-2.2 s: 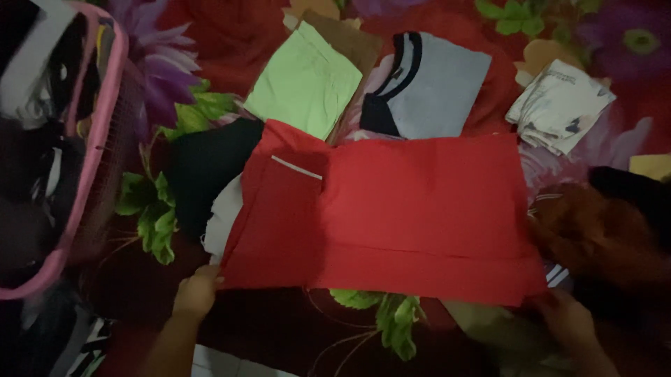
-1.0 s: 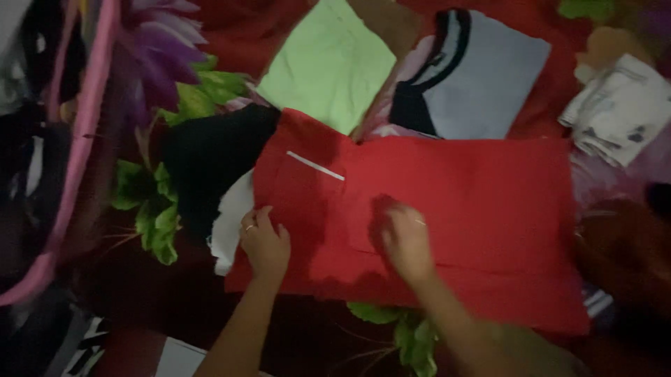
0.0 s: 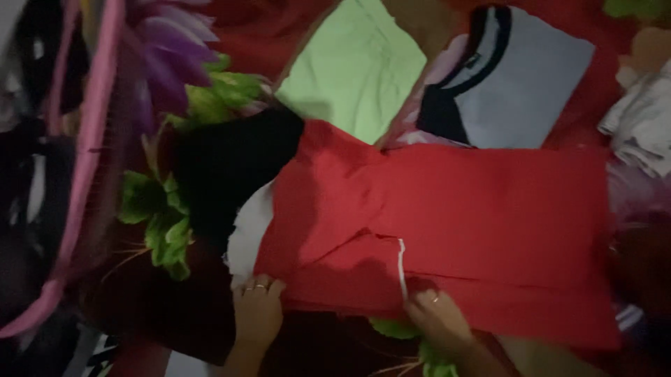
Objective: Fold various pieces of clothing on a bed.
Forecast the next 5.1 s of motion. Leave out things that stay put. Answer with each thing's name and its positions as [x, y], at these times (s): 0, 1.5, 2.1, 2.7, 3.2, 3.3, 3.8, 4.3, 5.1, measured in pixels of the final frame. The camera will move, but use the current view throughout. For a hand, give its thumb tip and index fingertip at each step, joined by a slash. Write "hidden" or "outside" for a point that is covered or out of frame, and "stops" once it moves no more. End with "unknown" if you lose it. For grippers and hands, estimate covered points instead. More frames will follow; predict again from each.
red polo shirt with white collar: [425, 236] [409, 271] [416, 274] [417, 277] [419, 275] [423, 275] [384, 273] [367, 267] [431, 270]
left hand: [279, 297]/[285, 284] [256, 284]/[258, 277] [295, 212]/[285, 191] [247, 187]/[231, 185] [287, 222]/[277, 196] [284, 221]/[273, 189] [403, 254]/[409, 246] [406, 257]/[397, 234] [415, 321]/[405, 318]
right hand: [414, 318]/[407, 306] [578, 319]/[581, 315] [559, 286]/[584, 302] [574, 284]/[593, 280] [564, 298]/[581, 289] [571, 298]/[581, 286] [445, 294]/[474, 260] [467, 303]/[496, 290] [559, 306]/[544, 277]

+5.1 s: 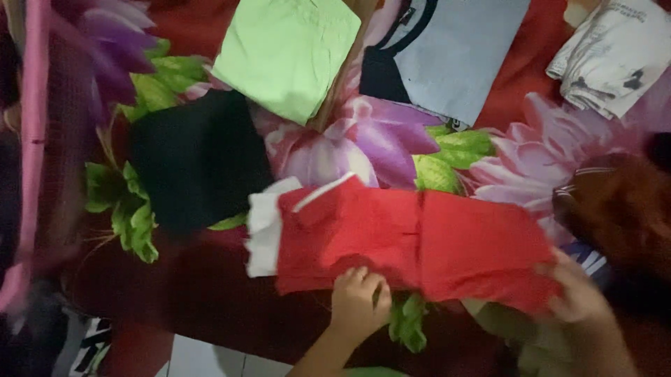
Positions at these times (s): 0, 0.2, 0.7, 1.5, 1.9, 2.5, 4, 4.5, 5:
red polo shirt with white collar: [404, 241] [433, 240] [366, 234] [355, 238] [357, 239] [392, 224] [393, 237] [403, 236] [394, 230]
light grey T-shirt with dark collar: [446, 58] [446, 58] [446, 58] [446, 58] [446, 58] [446, 58] [446, 58] [469, 65] [476, 99]
left hand: [386, 291]/[378, 289] [380, 258]/[388, 258] [345, 218]/[336, 213] [360, 250]/[361, 221] [370, 250]/[366, 216] [318, 223]/[338, 215] [372, 204]/[365, 184] [412, 210]/[398, 190] [346, 222]/[331, 201]
right hand: [535, 267]/[521, 240] [570, 274]/[555, 239] [328, 270]/[347, 235] [395, 244]/[411, 217] [396, 258]/[399, 232] [410, 304]/[376, 261] [399, 205]/[404, 211] [485, 113]/[499, 114] [509, 114]/[503, 99]

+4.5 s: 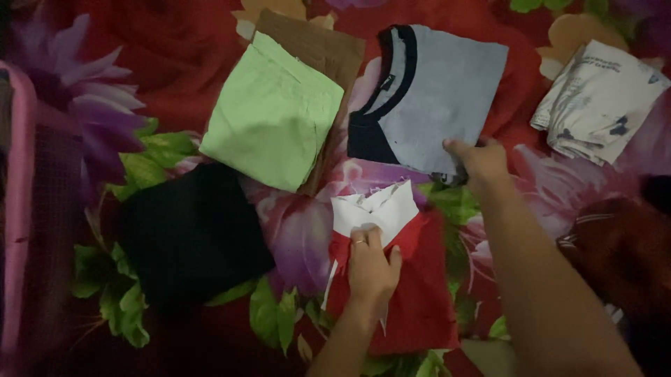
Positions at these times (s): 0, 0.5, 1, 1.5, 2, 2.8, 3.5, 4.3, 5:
red polo shirt with white collar: [390, 272] [382, 264] [374, 191] [376, 196] [404, 304] [424, 137] outside stops
light grey T-shirt with dark collar: [430, 99] [439, 141] [385, 272] [387, 278] [415, 249] [433, 68] stops
rust-brown garment: [621, 257] [621, 257] [621, 257] [621, 257] [621, 257] [621, 257] outside outside hidden
dark grey shorts with white stripes: [567, 309] [567, 309] [567, 309] [567, 309] [567, 309] [567, 309] [567, 309] [560, 332] outside
maroon garment with white stripes: [561, 343] [561, 343] [561, 343] [561, 343] [561, 343] [561, 343] [561, 343] [561, 343] outside
left hand: [394, 248]/[379, 230] [333, 264]/[316, 243] [318, 267]/[324, 262] [360, 294]/[329, 280] [371, 243]/[352, 218] [353, 259]/[348, 231] [414, 345]/[394, 313] [528, 343]/[520, 340] outside
right hand: [451, 143]/[466, 141] [469, 156]/[462, 138] [435, 317]/[444, 271] [418, 303]/[446, 290] [463, 270]/[463, 255] [489, 294]/[497, 269] outside outside outside

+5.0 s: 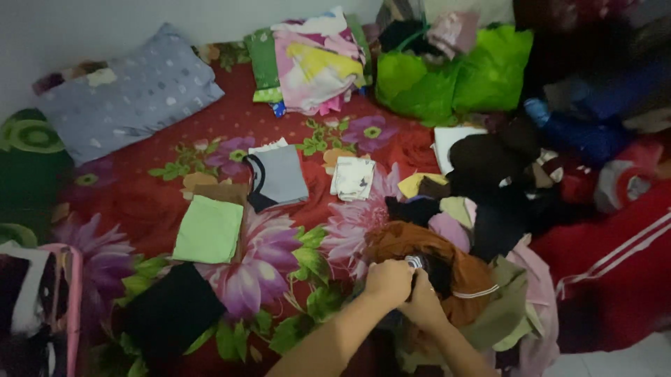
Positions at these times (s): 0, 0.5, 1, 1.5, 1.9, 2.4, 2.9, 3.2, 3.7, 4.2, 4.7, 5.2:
dark grey shorts with white stripes: [425, 270] [409, 306] [538, 326] [390, 292] [241, 241] [291, 331] [299, 305] [304, 285] [234, 348] [244, 346] [252, 315] [221, 331]
maroon garment with white stripes: [411, 291] [444, 302] [433, 327] outside outside stops
left hand: [410, 271]/[405, 276] [436, 244]/[426, 262] outside [401, 156]/[435, 153] outside [256, 334]/[263, 298] [259, 307]/[267, 292] [194, 287]/[212, 283] [220, 291]/[234, 289] [201, 358]/[192, 296] [232, 299]/[233, 289] [193, 241]/[197, 226]
right hand: [392, 298]/[412, 269] [456, 334]/[455, 328] [422, 317]/[418, 305] [366, 255]/[359, 236] [352, 309]/[363, 293] [294, 279]/[277, 287] [309, 245]/[288, 257] [365, 246]/[370, 242] [255, 341]/[257, 285] [262, 297]/[254, 280] [248, 288]/[239, 277] [248, 284]/[224, 277]

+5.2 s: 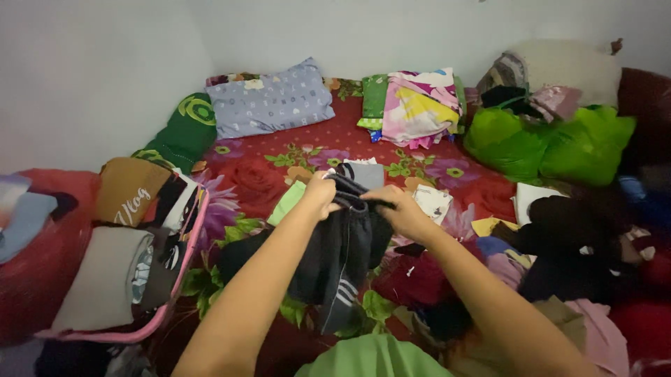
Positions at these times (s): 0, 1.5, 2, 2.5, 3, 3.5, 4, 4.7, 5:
dark grey shorts with white stripes: [338, 251] [343, 224] [300, 195] [308, 227] [261, 231] [302, 234] [366, 191] [390, 190] [355, 197]
left hand: [337, 182]/[341, 174] [400, 175]/[383, 124] [278, 103]/[258, 73] [239, 204]/[231, 189] [282, 210]/[289, 170] [275, 170]/[243, 115] [317, 231]/[324, 237] [288, 205]/[309, 209] [323, 188]/[276, 151]
right hand: [380, 212]/[367, 201] [346, 272]/[347, 238] [407, 256]/[404, 239] [417, 246]/[419, 241] [319, 242]/[312, 201] [287, 173]/[283, 152] [397, 138]/[392, 107] [467, 117]/[473, 91] [387, 166]/[391, 140]

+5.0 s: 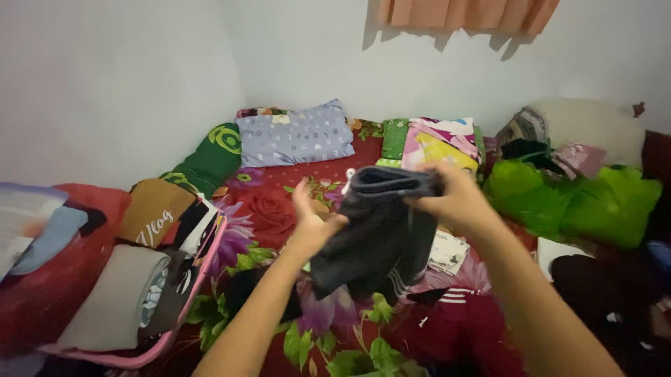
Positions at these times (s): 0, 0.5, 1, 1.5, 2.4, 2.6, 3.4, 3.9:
dark grey shorts with white stripes: [377, 230] [380, 263] [338, 235] [339, 285] [329, 340] [319, 315] [316, 290] [326, 291]
left hand: [347, 219]/[304, 179] [416, 232]/[412, 186] [388, 186]/[372, 135] [263, 270]/[260, 251] outside [251, 329]/[237, 335] [260, 338]/[262, 316] [261, 329]/[259, 313]
right hand: [411, 203]/[416, 178] [406, 247]/[411, 213] [380, 312]/[382, 297] [424, 293]/[419, 282] [399, 340]/[395, 334] [382, 293]/[380, 287] [359, 303]/[350, 284] [384, 281]/[381, 272]

